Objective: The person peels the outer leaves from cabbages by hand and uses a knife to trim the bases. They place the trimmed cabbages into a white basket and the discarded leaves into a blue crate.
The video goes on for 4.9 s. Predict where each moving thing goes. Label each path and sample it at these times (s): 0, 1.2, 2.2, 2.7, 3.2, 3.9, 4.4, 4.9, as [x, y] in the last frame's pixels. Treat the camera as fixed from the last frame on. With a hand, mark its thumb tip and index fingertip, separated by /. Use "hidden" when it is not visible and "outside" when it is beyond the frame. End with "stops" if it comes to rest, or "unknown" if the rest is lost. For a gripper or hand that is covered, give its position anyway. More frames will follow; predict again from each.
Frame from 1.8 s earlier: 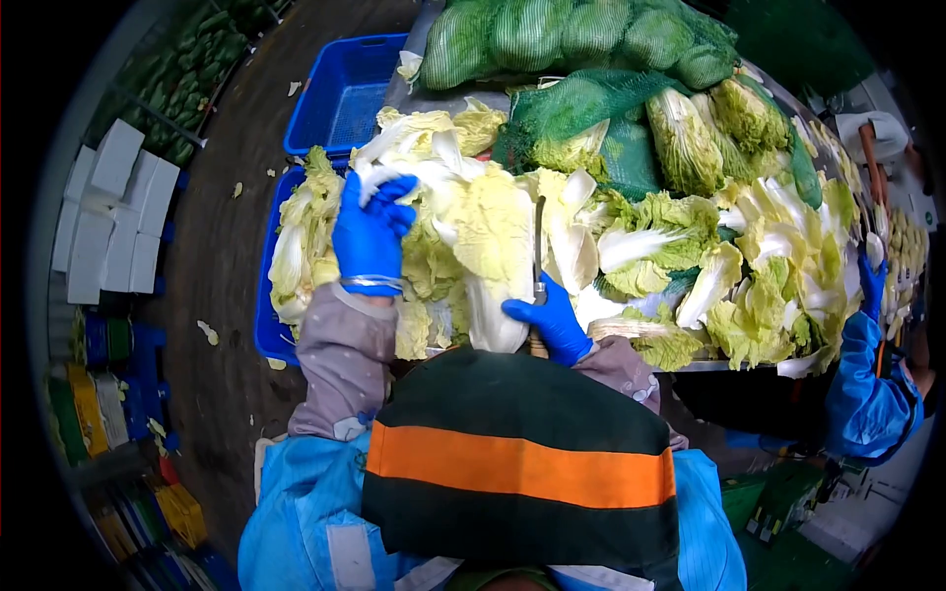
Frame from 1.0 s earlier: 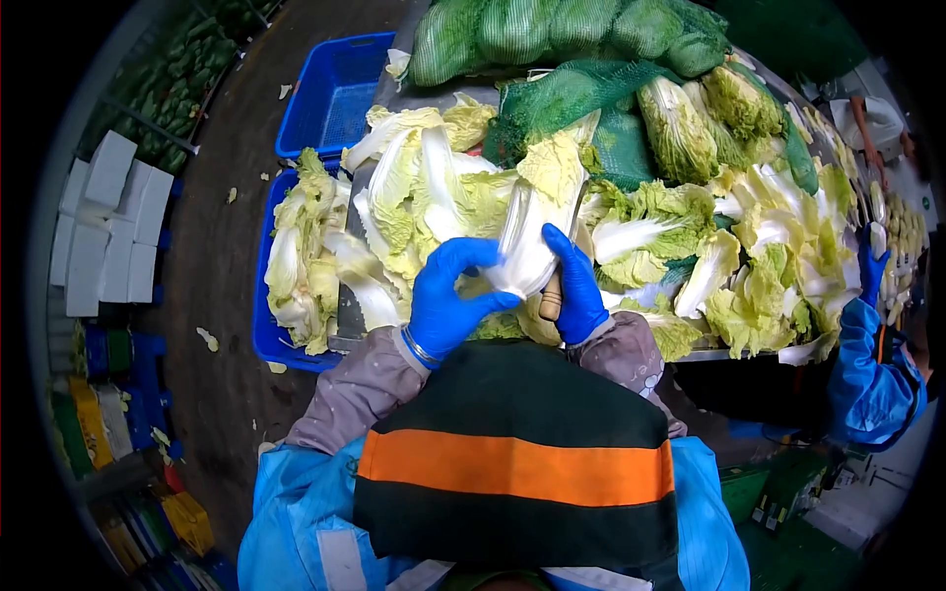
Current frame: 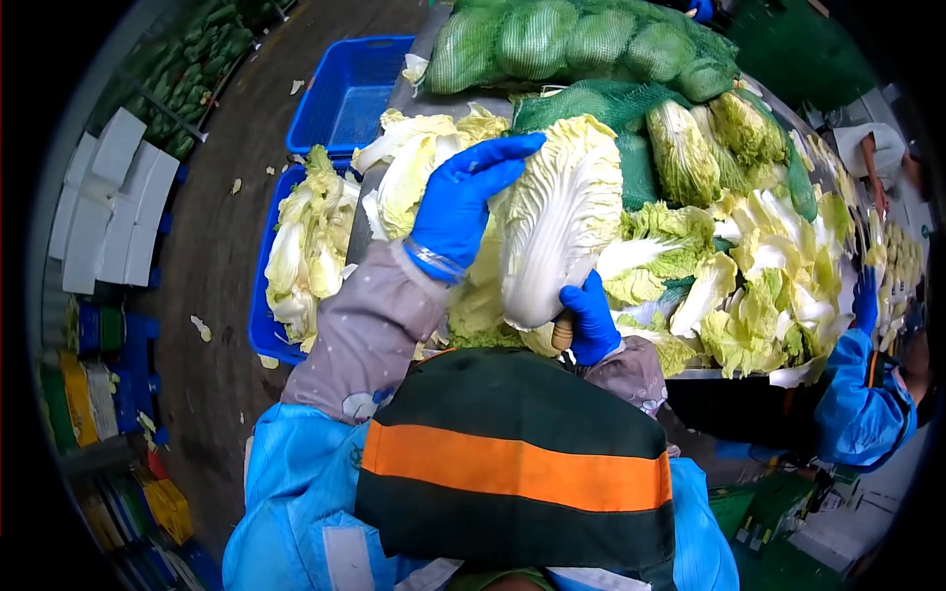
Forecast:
curved knife with wooden handle: [565, 328] [568, 314] [551, 330] [546, 347] [563, 251] [575, 249] [547, 234] hidden
pale yellow napa cabbage: [559, 222] [570, 214] [553, 222] [503, 254] [493, 256] [513, 269] [532, 251] [291, 414]
pale yellow cabbage leaf: [562, 214] [446, 332] [385, 300] stops
white-ribbed cabbage leaf: hidden hidden [511, 215] [431, 153] [439, 174] [439, 174] hidden hidden
left hand: [517, 167]/[530, 145] [470, 295]/[463, 310] [485, 241]/[475, 222] [451, 213]/[447, 190] [510, 327]/[502, 274] [488, 298]/[500, 290] [486, 328]/[486, 295] [307, 431]/[311, 414]
right hand: [556, 292]/[552, 249] [576, 257]/[557, 241] [555, 279]/[539, 257] [544, 302]/[517, 265] [526, 273]/[538, 243] [555, 257]/[542, 262] [517, 269]/[520, 265] [463, 327]/[464, 341]

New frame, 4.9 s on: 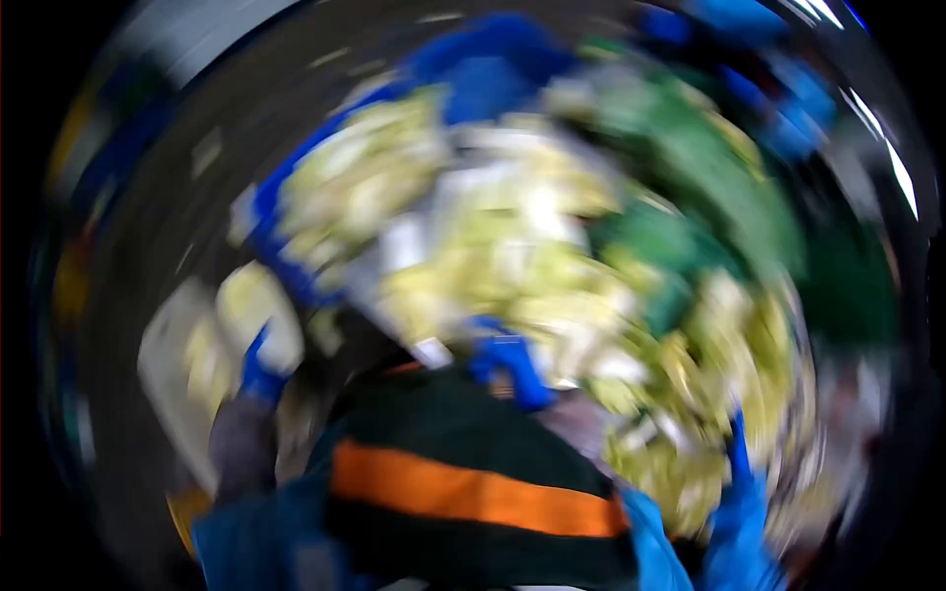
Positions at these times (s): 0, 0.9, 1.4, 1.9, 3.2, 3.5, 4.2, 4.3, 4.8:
curved knife with wooden handle: hidden hidden hidden [434, 304] hidden hidden hidden hidden [545, 265]
pale yellow napa cabbage: [259, 315] [147, 386] hidden hidden hidden hidden hidden hidden hidden
heap of loose cabbage leaves: [576, 332] hidden hidden hidden [622, 428] [577, 386] [552, 344] [547, 339] [493, 295]
left hand: [255, 336]/[266, 321] [426, 344]/[442, 252] [393, 492]/[456, 464] [322, 501]/[419, 479] [595, 435]/[609, 430] [531, 407]/[538, 412] [523, 399]/[542, 390] [517, 401]/[529, 394] [463, 353]/[467, 322]
right hand: [486, 347]/[477, 359] [467, 340]/[456, 329] [449, 365]/[447, 344] [391, 354]/[410, 327] [700, 472]/[700, 469] [654, 448]/[662, 438] [609, 406]/[618, 391] [604, 399]/[609, 384] [533, 292]/[536, 271]

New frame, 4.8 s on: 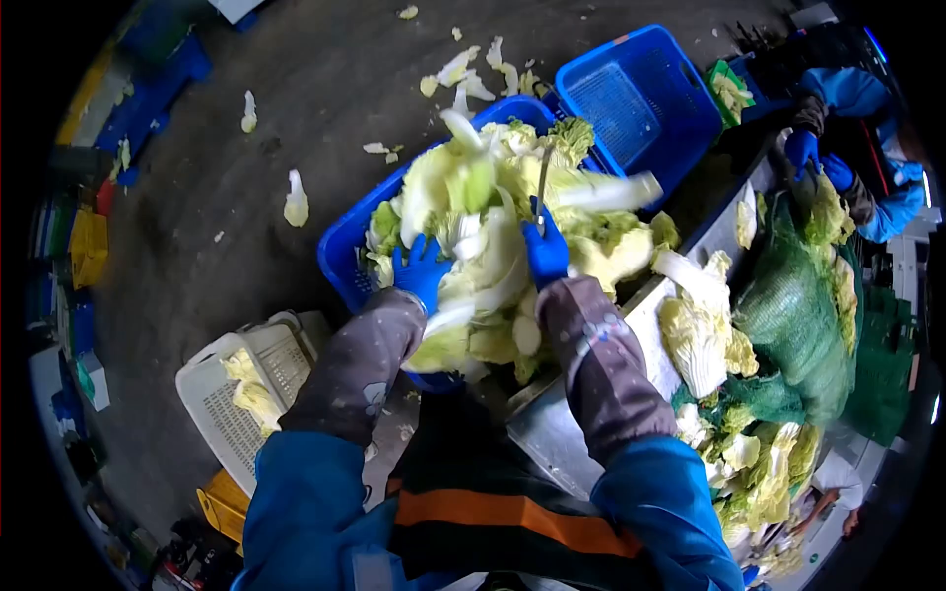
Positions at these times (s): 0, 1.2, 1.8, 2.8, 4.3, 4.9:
curved knife with wooden handle: [541, 195] [546, 281] outside outside [726, 543] [772, 493]
napa cabbage with green outer leaves: [847, 315] [847, 315] [847, 315] [826, 469] [603, 457] [636, 464]
heap of loose cabbage leaves: [488, 244] [485, 238] hidden hidden [590, 345] [590, 345]
large green cabbage leaf: hidden hidden hidden hidden [688, 540] [737, 534]
left hand: [431, 298]/[444, 261] [437, 309]/[441, 299] [821, 502]/[839, 472] [822, 490]/[845, 485] [628, 531]/[648, 488] [668, 556]/[684, 491]
right hand: [521, 224]/[531, 205] [523, 356]/[521, 310] outside outside [692, 570]/[722, 542] [740, 504]/[764, 495]

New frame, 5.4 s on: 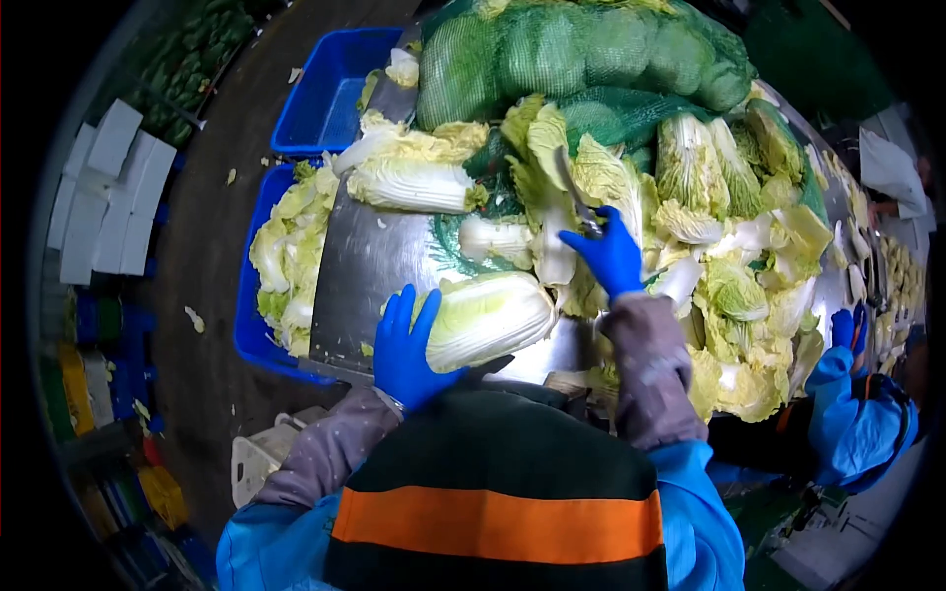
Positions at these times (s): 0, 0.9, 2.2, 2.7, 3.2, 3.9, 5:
curved knife with wooden handle: [576, 195] [550, 314] [552, 311] [553, 303] [583, 272] [539, 250] [507, 263]
napa cabbage with green outer leaves: [476, 321] [481, 311] [478, 292] [447, 254] [526, 318] [507, 364] [465, 320]
large green cabbage leaf: [544, 185] [558, 197] stops
bunch of outer cabbage leaves: hidden hidden [492, 378] [591, 321] stops
left hand: [462, 364]/[437, 296] [465, 361]/[443, 298] [495, 304]/[500, 223] [469, 241]/[435, 174] [509, 363]/[490, 241] [549, 415]/[554, 343] [405, 313]/[375, 242]
right hand: [565, 234]/[600, 212] [553, 346]/[557, 335] [552, 330]/[561, 312] [562, 331]/[562, 321] [556, 344]/[557, 293] [506, 299]/[515, 281] [481, 325]/[493, 279]

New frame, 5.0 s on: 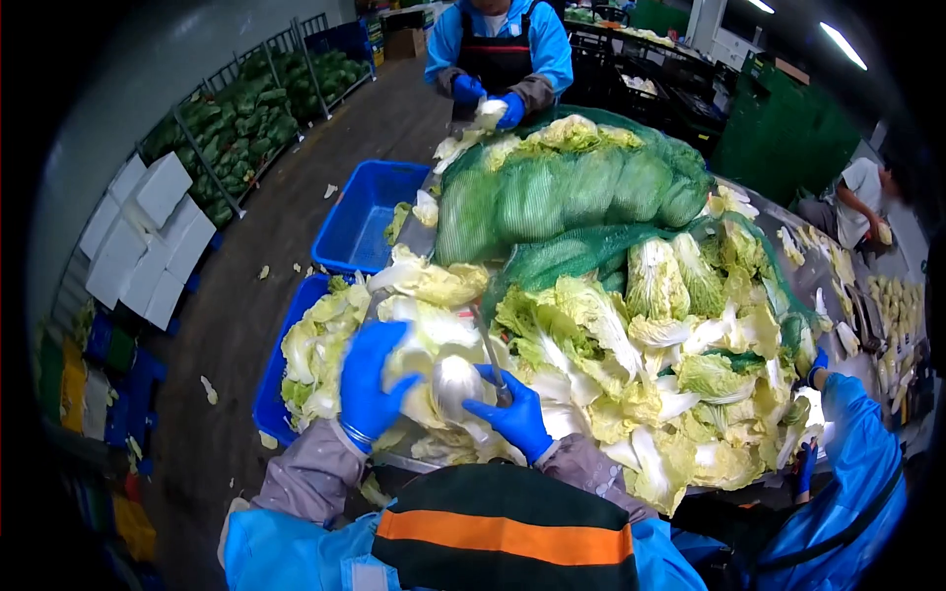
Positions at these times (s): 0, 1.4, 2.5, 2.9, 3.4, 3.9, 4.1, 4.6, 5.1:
curved knife with wooden handle: [491, 358] [632, 287] [529, 385] [528, 386] [526, 387] [504, 396] [503, 395] [495, 397] [496, 389]
napa cabbage with green outer leaves: [455, 377] [488, 331] [502, 354] [485, 380] [489, 392] [475, 409] [465, 406] [462, 411] [463, 416]
long pale cabbage leaf: [414, 332] [409, 359] stops
white-stemmed cabbage leaf: hidden hidden [466, 348] [389, 270] [411, 294] [411, 294] [411, 294] hidden hidden
left hand: [419, 379]/[405, 329] [420, 361]/[462, 358] [458, 373]/[450, 343] [368, 267]/[371, 260] [480, 436]/[508, 356] [458, 343]/[463, 331] [473, 436]/[500, 395] [413, 273]/[402, 266] [455, 333]/[455, 319]
right hand: [471, 399]/[481, 369] [588, 303]/[595, 311] [512, 380]/[503, 364] [521, 408]/[488, 399] [507, 410]/[503, 390] [499, 429]/[488, 411] [498, 429]/[486, 409] [489, 437]/[488, 407] [484, 446]/[492, 394]

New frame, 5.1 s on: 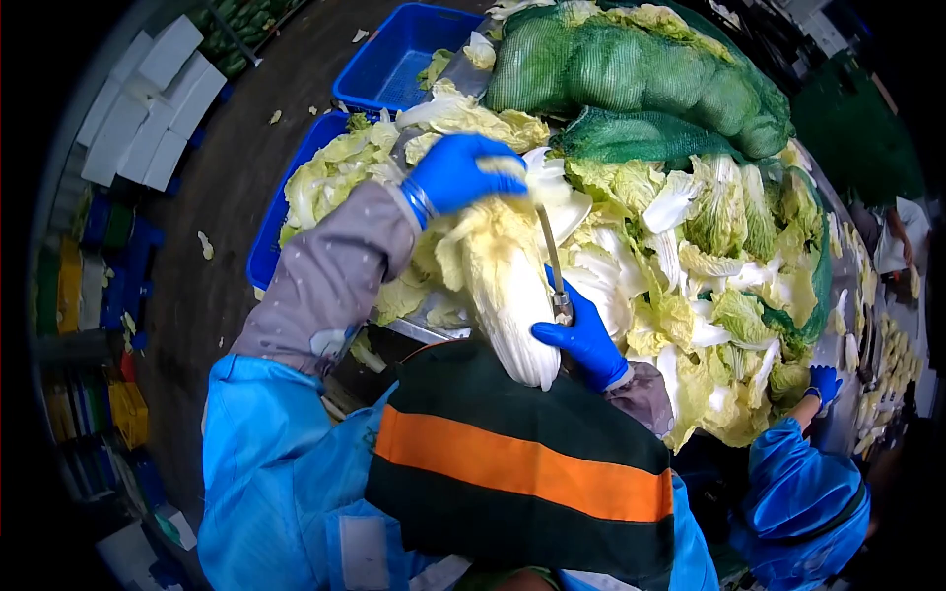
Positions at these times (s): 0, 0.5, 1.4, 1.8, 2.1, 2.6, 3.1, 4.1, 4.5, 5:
curved knife with wooden handle: [553, 263] [628, 269] [625, 267] [603, 297] [617, 287] [589, 328] [622, 283] [612, 277] [613, 284] [614, 293]
napa cabbage with green outer leaves: [506, 288] [534, 244] [584, 251] [592, 251] [588, 259] [610, 253] [598, 254] [577, 260] [564, 267] [592, 258]
curved white cabbage leaf: hidden hidden hidden [583, 228] [553, 216] [543, 192] [555, 172] stops
left hand: [517, 183]/[518, 167] [507, 174]/[550, 187] [586, 291]/[537, 212] [575, 277]/[547, 220] [516, 229]/[519, 224] [573, 276]/[556, 268] [544, 261]/[537, 265] [552, 258]/[537, 254] [521, 238]/[518, 237] [497, 189]/[513, 207]
right hand: [528, 332]/[542, 268] [595, 280]/[595, 249] [598, 279]/[580, 266] [582, 287]/[588, 264] [596, 282]/[578, 263] [609, 289]/[590, 262] [592, 284]/[590, 257] [574, 293]/[577, 264] [575, 296]/[555, 276] [611, 277]/[594, 260]

